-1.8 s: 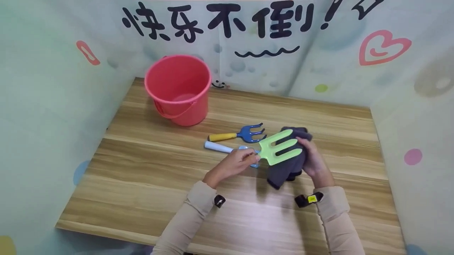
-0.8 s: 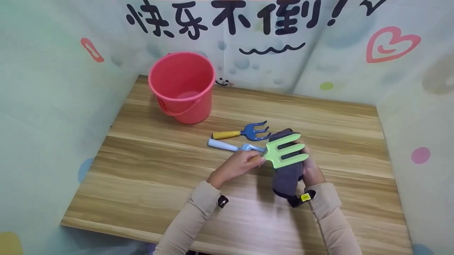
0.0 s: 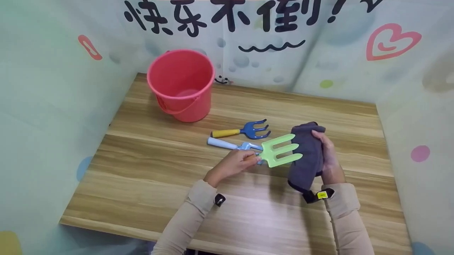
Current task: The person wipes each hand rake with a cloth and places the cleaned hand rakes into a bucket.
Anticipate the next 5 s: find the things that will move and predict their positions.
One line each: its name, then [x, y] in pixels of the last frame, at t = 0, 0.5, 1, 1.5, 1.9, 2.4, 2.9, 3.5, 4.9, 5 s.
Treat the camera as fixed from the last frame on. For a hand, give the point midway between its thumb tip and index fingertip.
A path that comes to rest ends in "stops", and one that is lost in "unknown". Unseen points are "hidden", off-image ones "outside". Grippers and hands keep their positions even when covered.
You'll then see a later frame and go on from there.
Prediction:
green hand rake with wooden handle: [269, 154] [263, 147] [260, 155] [264, 152] [264, 152] [259, 144] [258, 154] [263, 153] [213, 98] [206, 90]
dark gray cloth: [307, 159] [283, 162] [272, 160] [282, 155] [299, 148] [277, 157] [270, 157] [279, 155] [287, 162] [287, 161]
left hand: [255, 157] [257, 153] [261, 150] [255, 154] [255, 155] [252, 150] [258, 151] [253, 156] [207, 100] [198, 94]
right hand: [308, 126] [278, 140] [271, 138] [282, 133] [299, 127] [277, 135] [271, 138] [282, 134] [298, 145] [298, 144]

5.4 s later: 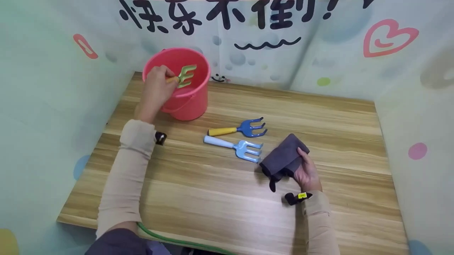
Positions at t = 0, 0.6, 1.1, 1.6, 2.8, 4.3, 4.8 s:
green hand rake with wooden handle: [179, 79] [185, 87] [184, 89] stops
dark gray cloth: [284, 159] [283, 159] [283, 159] [283, 159] [289, 168] [273, 153] [283, 142]
blue hand rake with yellow handle: [240, 129] [240, 129] [240, 129] [240, 129] [250, 126] [256, 149] [254, 147]
left hand: [174, 74] [184, 80] [192, 76] [228, 116] [246, 127] [253, 151] [252, 150]
right hand: [295, 141] [295, 141] [295, 141] [294, 141] [293, 148] [279, 132] [291, 126]

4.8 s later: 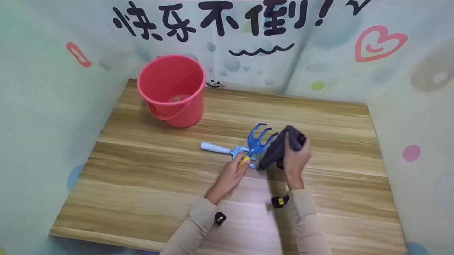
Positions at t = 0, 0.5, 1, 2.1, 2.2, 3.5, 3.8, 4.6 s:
dark gray cloth: [279, 147] [263, 166] [271, 161] [279, 155] [273, 161] [276, 152] [274, 156] [268, 159]
right hand: [287, 131] [262, 143] [275, 136] [284, 133] [274, 138] [287, 133] [276, 136] [267, 139]

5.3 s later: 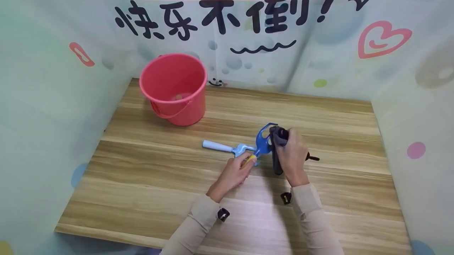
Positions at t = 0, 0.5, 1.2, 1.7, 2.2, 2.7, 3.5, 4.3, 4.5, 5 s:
dark gray cloth: [277, 147] [281, 147] [266, 160] [271, 155] [275, 151] [277, 145] [270, 159] [268, 152] [269, 150] [273, 150]
right hand: [280, 130] [287, 130] [261, 142] [268, 135] [277, 132] [280, 129] [264, 141] [269, 130] [272, 127] [277, 126]

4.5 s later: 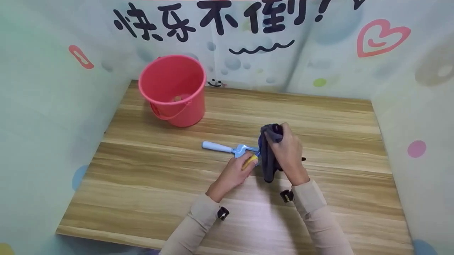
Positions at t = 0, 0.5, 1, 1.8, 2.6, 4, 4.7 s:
dark gray cloth: [268, 150] [272, 150] [276, 150] [269, 161] [271, 154] [291, 143] [264, 156]
right hand: [271, 127] [276, 126] [281, 127] [263, 141] [276, 132] [296, 122] [262, 142]

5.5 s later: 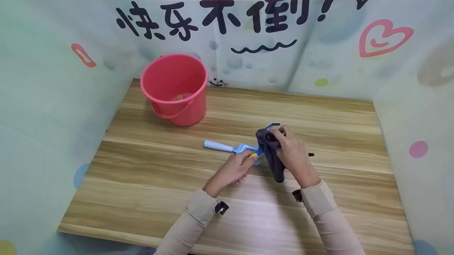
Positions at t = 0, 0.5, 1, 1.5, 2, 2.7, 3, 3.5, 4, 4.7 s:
dark gray cloth: [271, 152] [278, 149] [285, 144] [272, 167] [271, 172] [275, 164] [275, 163] [271, 165] [267, 171] [275, 165]
blue hand rake with yellow handle: [259, 152] [260, 154] [258, 154] [257, 148] [263, 154] [254, 157] [252, 157] [255, 146] [261, 148] [258, 155]
left hand: [256, 156] [256, 158] [253, 158] [254, 154] [259, 158] [250, 160] [247, 160] [251, 150] [257, 153] [253, 159]
right hand: [272, 131] [279, 130] [291, 129] [279, 141] [275, 151] [285, 146] [288, 144] [284, 145] [277, 151] [286, 146]

